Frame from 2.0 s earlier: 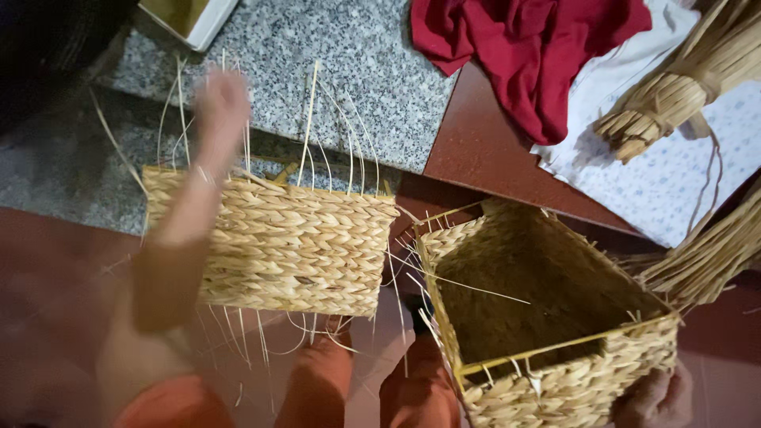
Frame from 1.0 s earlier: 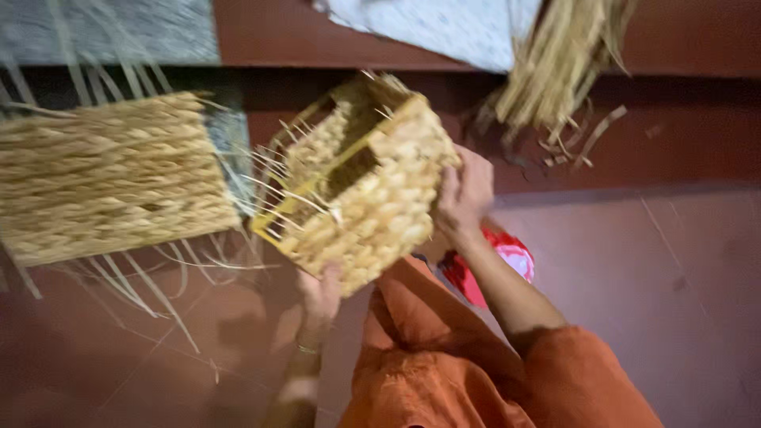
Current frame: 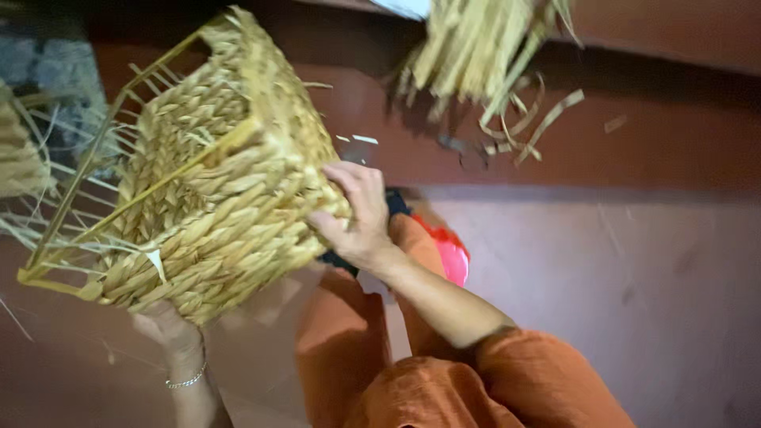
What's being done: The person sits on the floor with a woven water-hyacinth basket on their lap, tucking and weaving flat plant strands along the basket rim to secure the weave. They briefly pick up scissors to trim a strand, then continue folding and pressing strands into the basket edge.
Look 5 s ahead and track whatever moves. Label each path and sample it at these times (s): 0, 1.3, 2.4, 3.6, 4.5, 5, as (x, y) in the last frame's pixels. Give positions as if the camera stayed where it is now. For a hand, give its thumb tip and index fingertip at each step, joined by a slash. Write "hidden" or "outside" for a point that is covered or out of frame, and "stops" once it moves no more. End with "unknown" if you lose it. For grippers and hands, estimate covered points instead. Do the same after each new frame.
woven basket with yellow frame: (202, 178) (177, 233) (290, 176) (307, 171) hidden hidden
left hand: (150, 288)/(139, 244) (166, 371)/(118, 358) (253, 304)/(208, 296) (285, 312)/(249, 292) unknown
right hand: (311, 209)/(324, 162) (241, 58)/(214, 44) (433, 203)/(454, 163) (350, 306)/(330, 314) (430, 196)/(427, 198) (533, 109)/(544, 114)

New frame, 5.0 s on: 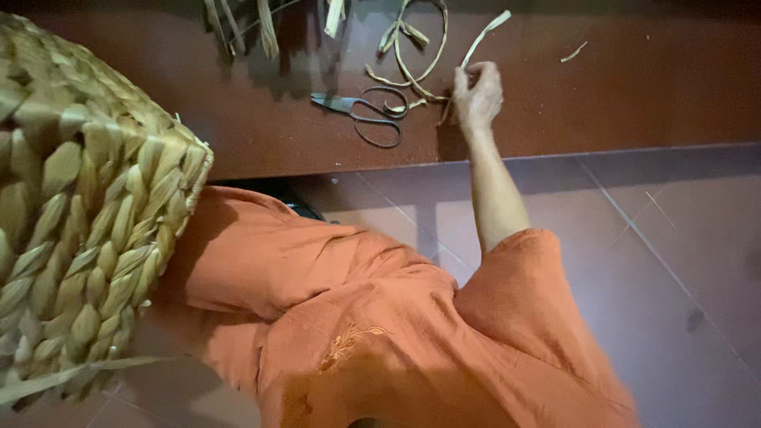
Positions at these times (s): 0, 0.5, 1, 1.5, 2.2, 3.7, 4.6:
flat dried water-hyacinth strand: (471, 53) (388, 72) (220, 198) (230, 227) (227, 223) (234, 228) (244, 204)
right hand: (448, 44)/(467, 48) (388, 75)/(389, 77) (243, 207)/(222, 186) (243, 180)/(225, 166) (232, 209)/(215, 195) (252, 220)/(240, 212) (259, 94)/(251, 88)

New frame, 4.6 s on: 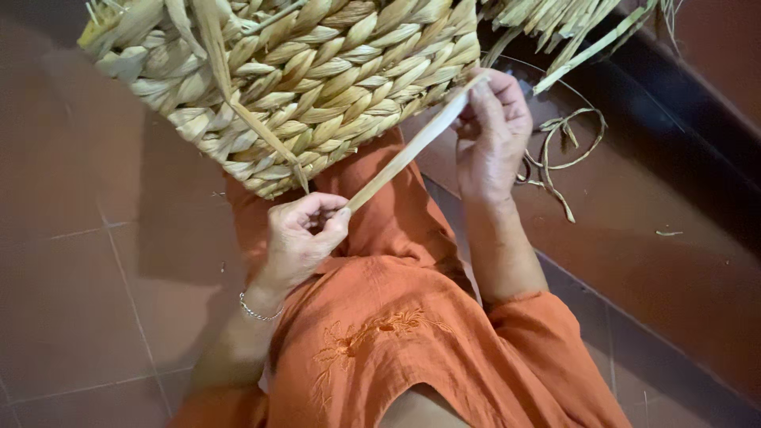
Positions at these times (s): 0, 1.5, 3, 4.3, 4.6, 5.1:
woven basket with yellow frame: (285, 71) (285, 71) (333, 26) (333, 16) stops
flat dried water-hyacinth strand: (410, 151) outside (434, 11) outside outside (396, 12)
left hand: (347, 212)/(348, 207) outside (381, 6)/outside outside outside outside
right hand: (481, 89)/(477, 82) (499, 1)/outside (458, 53)/(445, 40) (430, 6)/(440, 28) outside (420, 39)/(425, 9)

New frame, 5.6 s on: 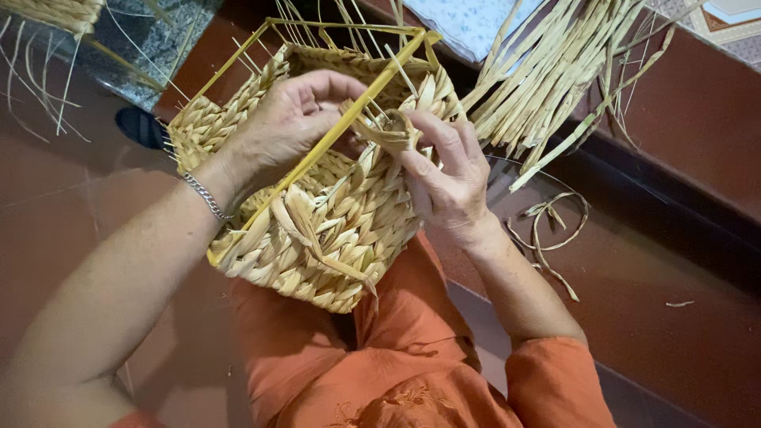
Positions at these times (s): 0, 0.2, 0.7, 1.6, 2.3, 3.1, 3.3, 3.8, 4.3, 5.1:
flat dried water-hyacinth strand: (385, 137) (385, 137) (380, 151) (395, 141) (383, 149) (379, 160) (381, 163) (389, 175) (397, 188) (421, 218)
left hand: (354, 111)/(369, 101) (359, 124)/(371, 110) (360, 142)/(362, 145) (364, 141)/(377, 132) (350, 142)/(372, 129) (370, 155)/(359, 148) (376, 155)/(376, 136) (375, 155)/(381, 126) (369, 152)/(366, 132) (365, 154)/(365, 140)
right hand: (405, 154)/(399, 143) (397, 154)/(397, 148) (388, 160)/(377, 148) (384, 152)/(395, 130) (412, 187)/(421, 188) (390, 181)/(398, 189) (395, 188)/(399, 193) (412, 220)/(417, 229) (437, 189)/(436, 179) (382, 131)/(368, 117)

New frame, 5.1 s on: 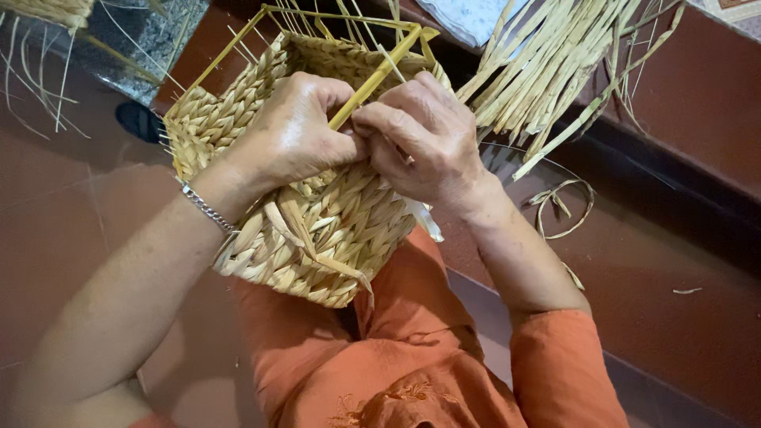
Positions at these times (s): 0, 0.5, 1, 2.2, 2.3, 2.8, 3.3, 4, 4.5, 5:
flat dried water-hyacinth strand: (419, 212) (423, 215) (411, 201) (403, 191) (400, 188) (398, 186) (416, 211) (381, 169) (387, 178) (388, 181)
left hand: (361, 147)/(361, 132) (360, 144)/(357, 135) (359, 144)/(358, 135) (365, 145)/(364, 137) (365, 136)/(361, 137) (366, 137)/(354, 107) (364, 131)/(349, 120) (361, 127)/(362, 78) (364, 108)/(362, 124) (366, 106)/(363, 119)
right hand: (377, 123)/(361, 110) (386, 132)/(388, 130) (388, 122)/(386, 114) (394, 116)/(398, 113) (392, 114)/(396, 112) (388, 118)/(385, 112) (387, 126)/(394, 121) (387, 186)/(397, 189) (388, 193)/(405, 205) (399, 222)/(413, 233)

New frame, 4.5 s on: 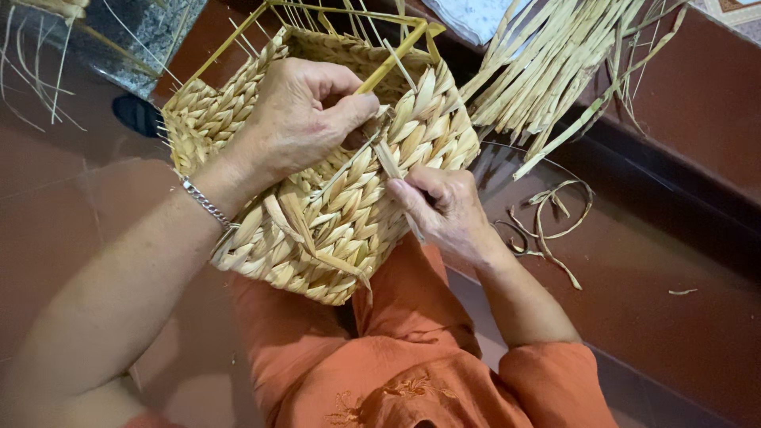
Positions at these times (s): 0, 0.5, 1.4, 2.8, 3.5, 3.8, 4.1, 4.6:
flat dried water-hyacinth strand: (392, 172) (392, 176) (384, 198) (319, 95) (326, 90) (333, 106) (337, 108) (348, 106)
left hand: (372, 100)/(369, 116) (374, 98)/(371, 112) (330, 116)/(348, 68) (308, 85)/(315, 103) (290, 67)/(289, 90) (347, 131)/(353, 112) (358, 133)/(356, 121) (361, 132)/(370, 110)
right hand: (393, 186)/(410, 200) (403, 218)/(416, 228) (406, 251)/(411, 243) (393, 160)/(374, 143) (400, 163)/(377, 145) (400, 167)/(377, 148) (398, 169)/(377, 149) (397, 167)/(378, 155)

